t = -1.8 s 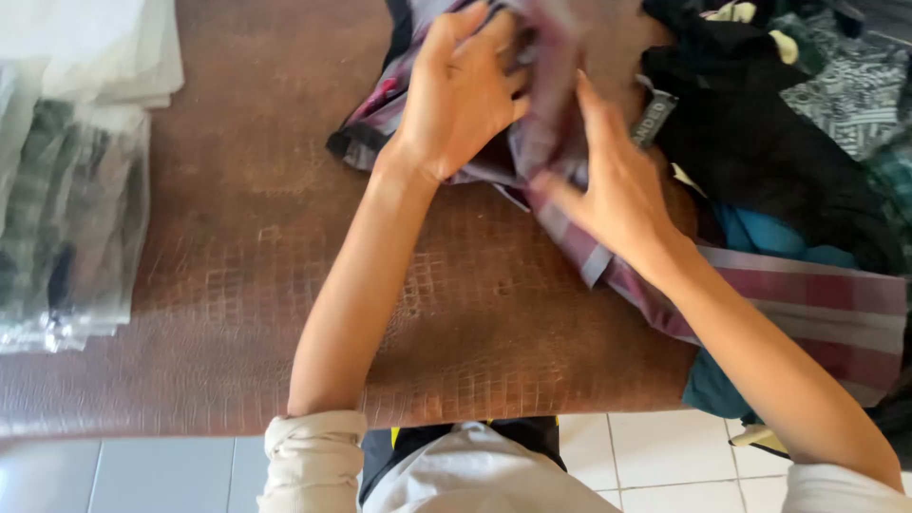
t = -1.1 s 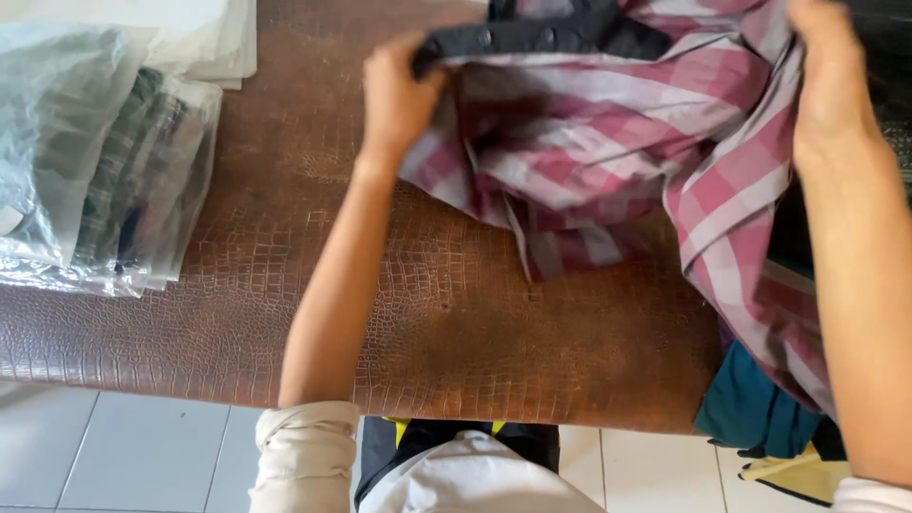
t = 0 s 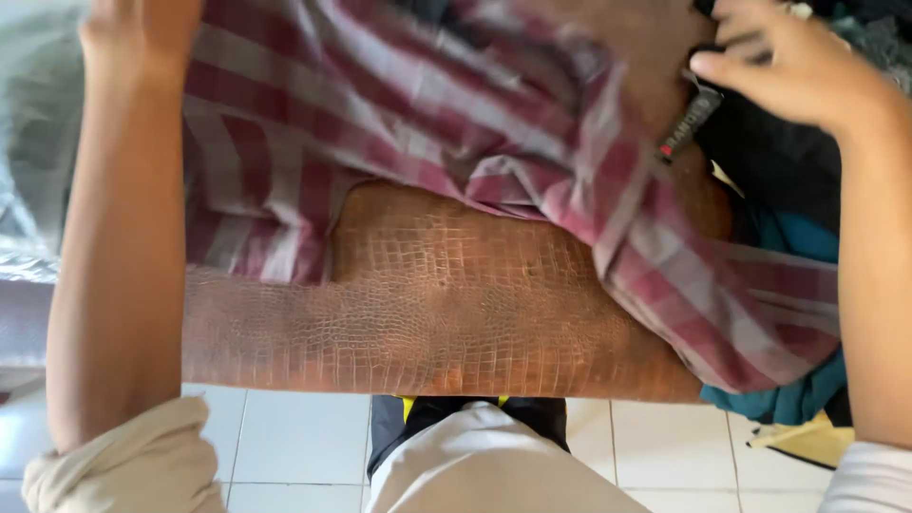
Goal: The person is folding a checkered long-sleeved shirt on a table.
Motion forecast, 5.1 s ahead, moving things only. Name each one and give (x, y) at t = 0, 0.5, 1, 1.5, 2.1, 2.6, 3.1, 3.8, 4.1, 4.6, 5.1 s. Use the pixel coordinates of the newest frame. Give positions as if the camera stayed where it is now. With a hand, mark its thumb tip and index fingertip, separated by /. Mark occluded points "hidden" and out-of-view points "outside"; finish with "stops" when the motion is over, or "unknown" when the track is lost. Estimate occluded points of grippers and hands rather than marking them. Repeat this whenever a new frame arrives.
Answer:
maroon and gray checkered shirt: (442, 114) (453, 128) (511, 176) (513, 198) (507, 218) (508, 207) (507, 212) (495, 229) (488, 234) (490, 227) (484, 215)
left hand: (364, 68)/(337, 16) (437, 162)/(413, 94) (403, 189)/(400, 107) (421, 256)/(446, 212) (501, 200)/(508, 170) (498, 218)/(514, 157) (505, 237)/(519, 169) (526, 234)/(521, 174) (415, 112)/(393, 106) (327, 74)/(267, 35) (294, 57)/(286, 56)
right hand: (697, 65)/(720, 10) (640, 303)/(687, 261) (812, 212)/(811, 215) (806, 227)/(829, 183) (714, 228)/(701, 220) (809, 224)/(814, 193) (775, 136)/(791, 161) (591, 58)/(604, 32) (407, 115)/(429, 108) (451, 132)/(455, 126) (367, 51)/(366, 36)

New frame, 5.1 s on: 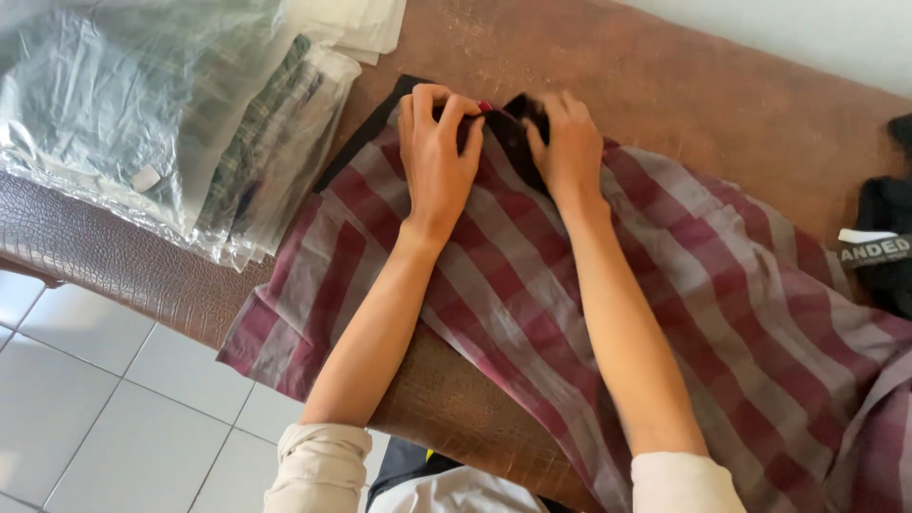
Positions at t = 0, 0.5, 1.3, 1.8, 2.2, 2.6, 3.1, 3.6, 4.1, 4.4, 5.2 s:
maroon and gray checkered shirt: (584, 313) (585, 312) (579, 312) (582, 314) (584, 311) (585, 310) (581, 306) (561, 303) (563, 305) stops
left hand: (475, 114)/(471, 114) (503, 142)/(496, 134) (493, 140)/(498, 129) (498, 152)/(498, 127) (497, 154)/(493, 141) (484, 160)/(480, 147) (483, 163)/(475, 155) (477, 153)/(475, 144) (477, 150)/(474, 145) (477, 150)/(476, 152) (475, 147)/(476, 139)
right hand: (530, 119)/(535, 106) (537, 107)/(540, 104) (526, 123)/(525, 124) (513, 141)/(514, 132) (519, 132)/(522, 132) (506, 141)/(506, 144) (501, 151)/(502, 145) (491, 127)/(497, 128) (488, 139)/(489, 139) (488, 146)/(487, 141) (485, 150)/(486, 150)

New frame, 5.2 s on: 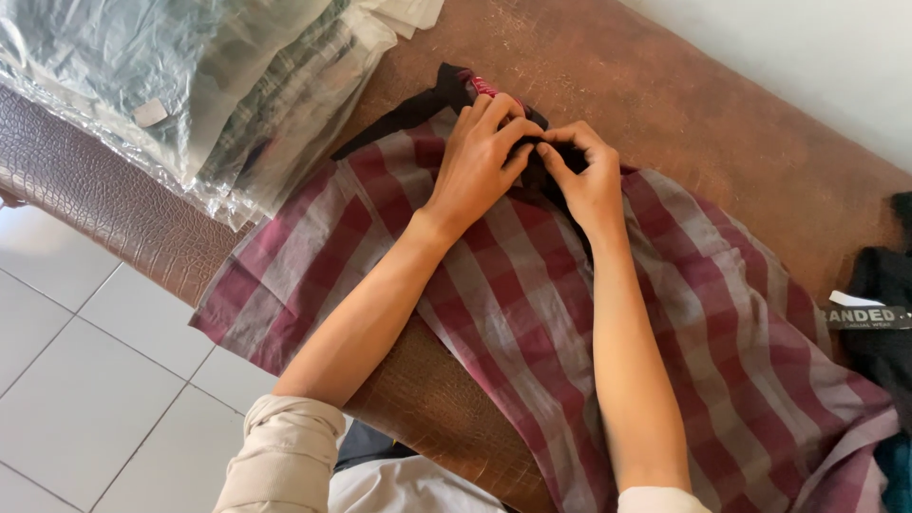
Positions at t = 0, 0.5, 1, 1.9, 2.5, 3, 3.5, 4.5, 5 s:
left hand: (532, 138)/(535, 131) (530, 154)/(531, 147) (533, 157)/(529, 151) (531, 150)/(528, 146) (532, 155)/(528, 153) (530, 164)/(528, 154) (529, 164)/(527, 154) (526, 157)/(524, 145) (531, 154)/(524, 148)
right hand: (540, 144)/(540, 144) (540, 151)/(537, 145) (540, 152)/(535, 141) (539, 151)/(538, 143) (542, 155)/(538, 146) (539, 163)/(536, 148) (539, 162)/(536, 149) (542, 148)/(538, 147) (554, 145)/(540, 139)

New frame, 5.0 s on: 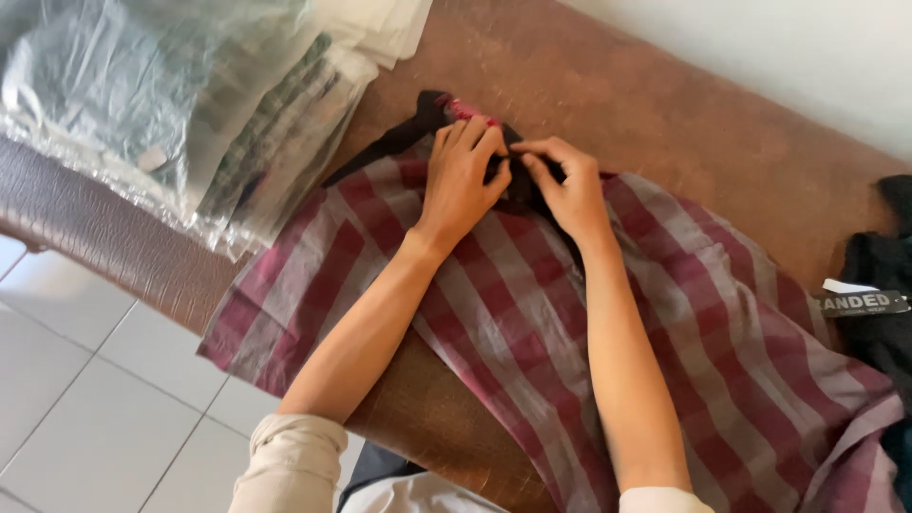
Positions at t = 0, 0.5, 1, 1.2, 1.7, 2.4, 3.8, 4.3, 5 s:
left hand: (507, 161)/(499, 155) (511, 155)/(507, 154) (534, 194)/(516, 185) (523, 195)/(517, 176) (531, 189)/(529, 179) (527, 183)/(530, 175) (524, 183)/(521, 175) (527, 177)/(516, 174) (527, 181)/(537, 154)
right hand: (527, 149)/(513, 145) (527, 149)/(523, 150) (559, 161)/(557, 156) (561, 172)/(559, 167) (549, 165)/(556, 165) (545, 165)/(554, 170) (538, 177)/(538, 167) stops

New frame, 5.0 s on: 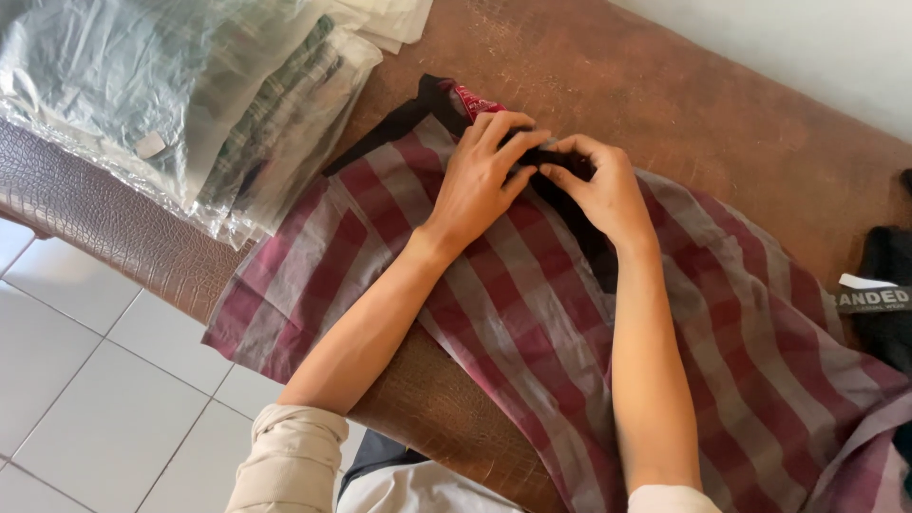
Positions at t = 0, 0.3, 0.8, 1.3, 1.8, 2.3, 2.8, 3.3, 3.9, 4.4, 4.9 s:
left hand: (534, 167)/(544, 138) (534, 164)/(528, 160) (537, 162)/(527, 162) (531, 159)/(532, 155) (529, 168)/(531, 159) (533, 163)/(525, 162) (533, 160)/(520, 165) stops

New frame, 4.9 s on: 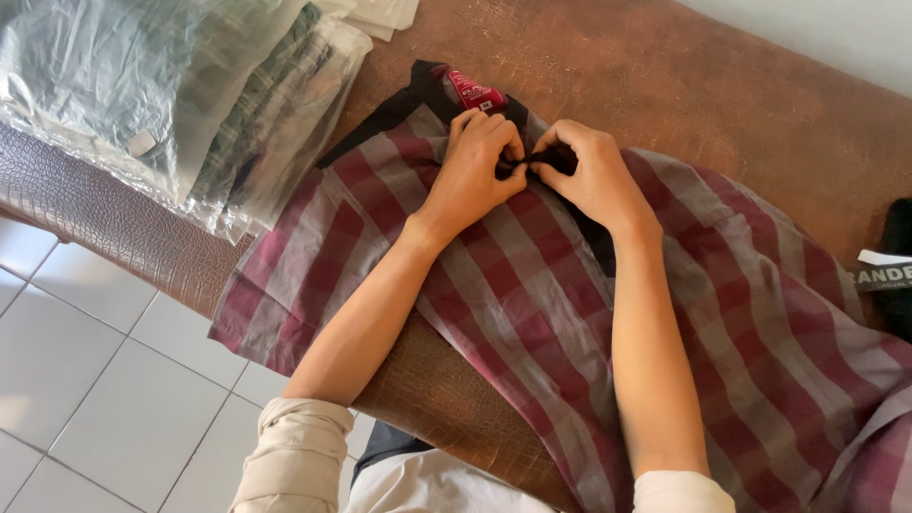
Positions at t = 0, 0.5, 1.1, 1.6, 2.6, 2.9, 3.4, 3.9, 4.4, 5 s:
left hand: (523, 167)/(518, 157) (520, 155)/(516, 149) (552, 180)/(548, 182) (553, 185)/(548, 174) (553, 179)/(550, 177) (554, 172)/(549, 180) (555, 172)/(554, 167) (556, 170)/(564, 143) (560, 164)/(548, 166) (557, 168)/(550, 167)
right hand: (537, 169)/(537, 153) (536, 166)/(535, 151) (581, 143)/(579, 136) (576, 170)/(574, 154) (582, 164)/(586, 159) (572, 171)/(573, 164) (577, 162)/(570, 163) (563, 178)/(569, 160) stops

